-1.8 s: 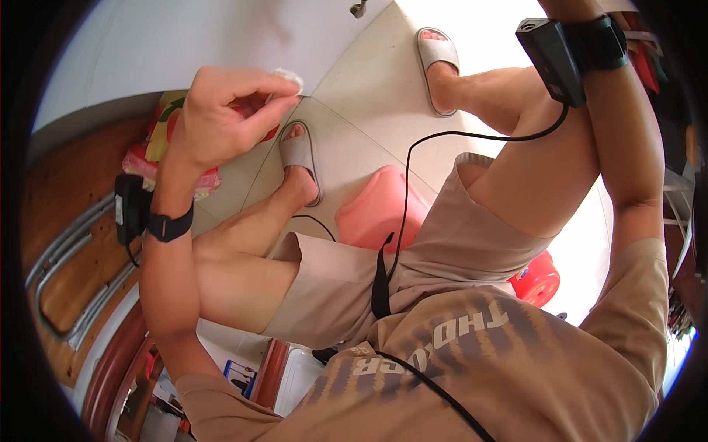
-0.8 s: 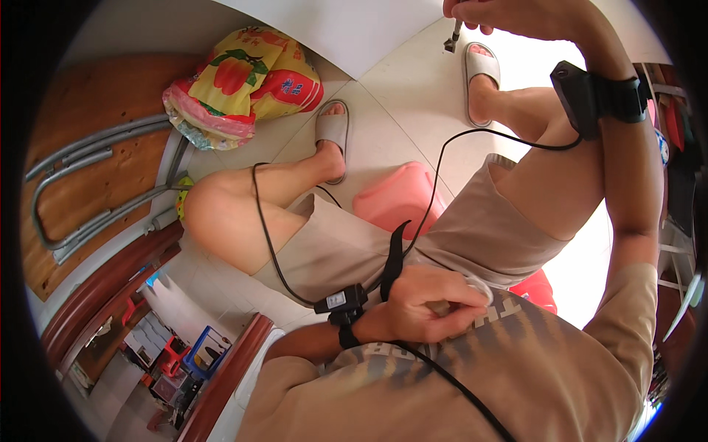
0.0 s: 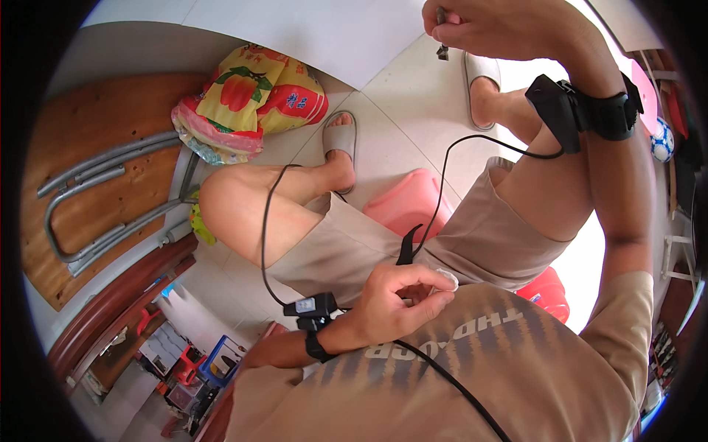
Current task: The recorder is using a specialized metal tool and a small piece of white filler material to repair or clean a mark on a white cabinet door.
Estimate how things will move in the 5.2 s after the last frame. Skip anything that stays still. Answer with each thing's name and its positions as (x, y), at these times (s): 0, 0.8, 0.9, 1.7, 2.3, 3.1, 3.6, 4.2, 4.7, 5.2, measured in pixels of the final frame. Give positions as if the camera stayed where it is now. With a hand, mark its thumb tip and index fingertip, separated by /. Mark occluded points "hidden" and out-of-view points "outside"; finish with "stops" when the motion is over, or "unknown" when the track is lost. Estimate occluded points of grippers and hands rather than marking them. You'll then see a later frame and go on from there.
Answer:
long-handled metal scraper: (441, 24) (372, 13) (361, 17) (313, 32) (312, 7) outside outside outside outside outside
small crumpled white wad: (447, 278) (290, 29) (282, 32) (278, 48) (294, 55) (357, 64) (366, 72) hidden hidden hidden
left hand: (447, 298)/(450, 289) (295, 39)/(292, 33) (291, 39)/(288, 33) (286, 53)/(282, 50) (298, 53)/(296, 54) (358, 65)/(355, 65) (374, 72)/(372, 64) (429, 115)/(428, 105) (438, 124)/(439, 115) (470, 227)/(460, 225)
right hand: (457, 28)/(478, 41) (387, 22)/(370, 21) (387, 25)/(366, 24) (356, 55)/(343, 43) (337, 18)/(328, 5) outside outside outside outside outside

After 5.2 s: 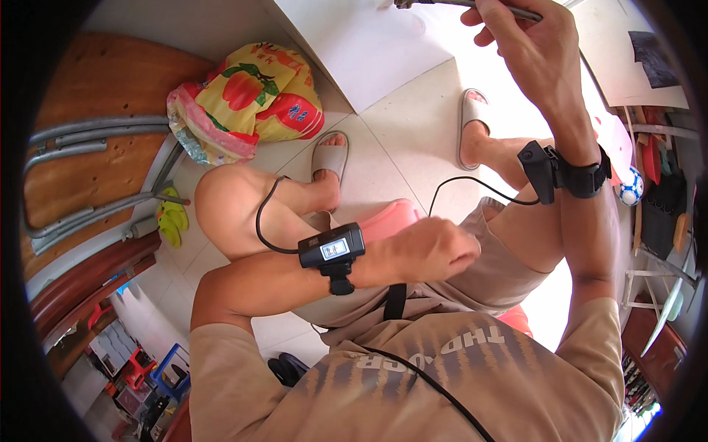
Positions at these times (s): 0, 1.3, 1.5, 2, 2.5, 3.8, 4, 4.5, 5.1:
long-handled metal scraper: (467, 3) (437, 19) (424, 23) (398, 39) (431, 17) outside hidden hidden hidden
small crumpled white wad: hidden (326, 41) (327, 48) (342, 79) (343, 72) (347, 64) (386, 70) (355, 48) (348, 72)
left hand: (466, 257)/(457, 254) (337, 53)/(331, 37) (337, 63)/(328, 43) (354, 91)/(341, 73) (359, 92)/(348, 71) (359, 84)/(346, 55) (385, 97)/(385, 57) (360, 72)/(360, 38) (340, 91)/(349, 59)
right hand: outside (452, 26)/(437, 14) (440, 33)/(426, 16) (419, 48)/(402, 35) (450, 25)/(435, 14) outside outside outside outside

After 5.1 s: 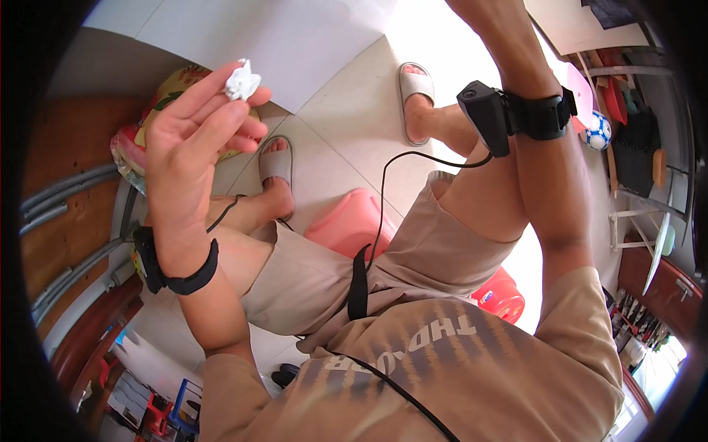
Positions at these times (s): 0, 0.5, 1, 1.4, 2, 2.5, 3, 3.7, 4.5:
small crumpled white wad: (242, 81) (219, 82) (206, 82) (208, 80) (206, 82) (216, 78) (221, 78) (219, 58) outside
left hand: (234, 104)/(244, 66) (203, 104)/(223, 69) (193, 102)/(207, 69) (198, 98)/(211, 67) (197, 104)/(206, 71) (202, 105)/(212, 65) (210, 101)/(218, 65) (227, 79)/(211, 50) outside
right hand: outside outside outside outside outside outside outside (349, 49)/(339, 41) (334, 106)/(331, 100)

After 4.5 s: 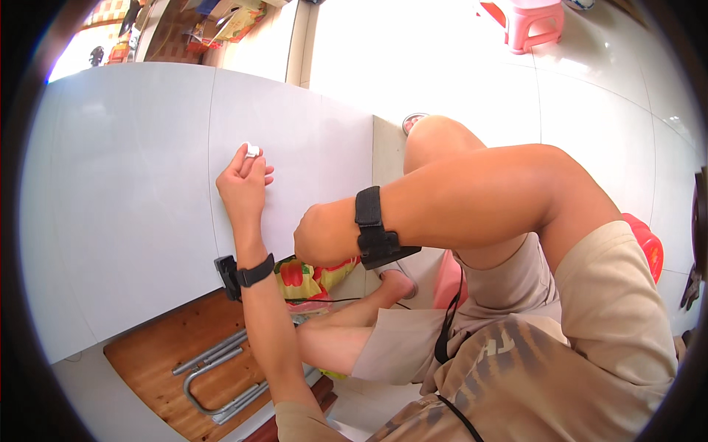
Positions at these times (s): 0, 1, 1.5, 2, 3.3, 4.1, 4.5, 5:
long-handled metal scraper: hidden hidden hidden hidden hidden (281, 247) (271, 264) (273, 269)
small crumpled white wad: (252, 150) (257, 99) (283, 99) (284, 175) (260, 261) (256, 277) (243, 262) (276, 275)
left hand: (259, 159)/(248, 146) (267, 100)/(254, 96) (290, 100)/(280, 94) (291, 177)/(282, 172) (266, 263)/(253, 256) (256, 281)/(253, 275) (243, 265)/(241, 260) (273, 280)/(273, 272)
right hand: (331, 251)/(328, 247) (333, 269)/(323, 267) (330, 274)/(316, 267) (338, 267)/(332, 265) (233, 234)/(248, 229) (305, 258)/(301, 256) (291, 286)/(279, 273) (296, 285)/(280, 275)

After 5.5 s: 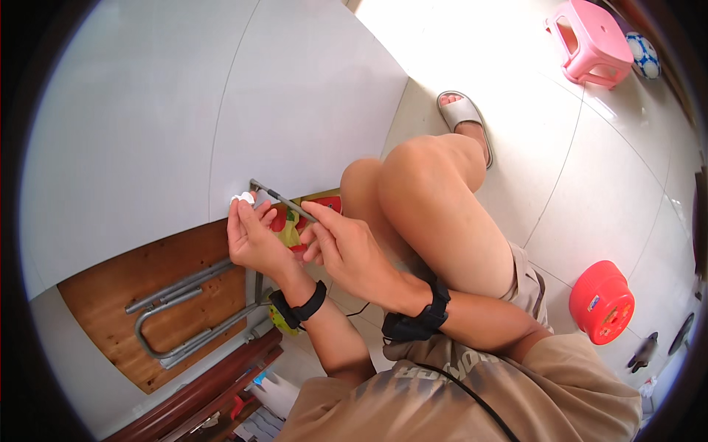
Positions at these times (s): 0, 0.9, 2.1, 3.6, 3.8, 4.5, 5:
long-handled metal scraper: (290, 204) (284, 197) (303, 173) (319, 171) (325, 168) (337, 157) (293, 196)
small crumpled white wad: (244, 199) (257, 201) (258, 200) (257, 137) (265, 118) (272, 153) (282, 216)
left hand: (240, 204)/(237, 197) (254, 203)/(252, 197) (254, 204)/(252, 199) (257, 140)/(249, 132) (265, 120)/(258, 115) (286, 167)/(269, 151) (290, 223)/(279, 212)
right hand: (317, 230)/(307, 208) (312, 230)/(296, 192) (318, 214)/(306, 181) (327, 207)/(323, 176) (329, 207)/(325, 177) (349, 191)/(338, 165) (311, 240)/(300, 193)

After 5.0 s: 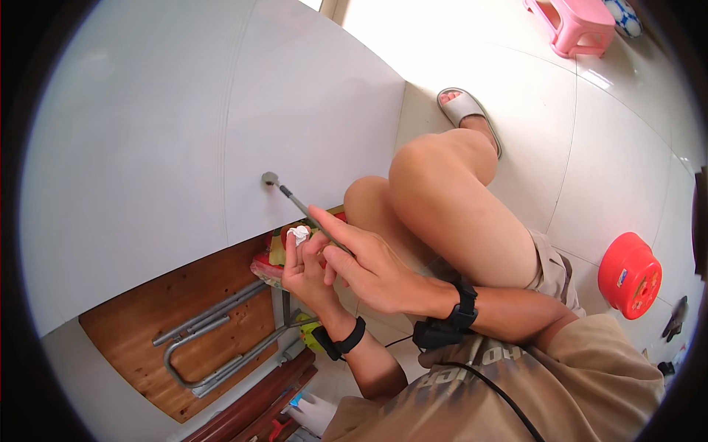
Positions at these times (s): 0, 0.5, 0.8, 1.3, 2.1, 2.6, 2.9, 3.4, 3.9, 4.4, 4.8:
long-handled metal scraper: (306, 211) (303, 178) (301, 174) (326, 174) (349, 168) (352, 162) (353, 156) (350, 151) (363, 147) (360, 149) (311, 214)
small crumpled white wad: (300, 234) (304, 233) (306, 233) (273, 189) (269, 114) (297, 67) (289, 53) (305, 43) (294, 21) (327, 117) (325, 235)
left hand: (308, 240)/(296, 231) (310, 242)/(295, 230) (311, 243)/(296, 231) (281, 200)/(267, 186) (276, 131)/(263, 110) (303, 71)/(291, 65) (295, 64)/(284, 53) (310, 50)/(297, 42) (302, 30)/(288, 22) (333, 126)/(323, 115) (333, 240)/(331, 230)
right hand: (330, 252)/(312, 208) (324, 219)/(311, 179) (324, 219)/(310, 181) (349, 212)/(340, 177) (359, 211)/(355, 173) (365, 202)/(358, 170) (368, 199)/(359, 168) (368, 190)/(355, 160) (378, 196)/(369, 163) (377, 186)/(363, 151) (337, 246)/(323, 214)

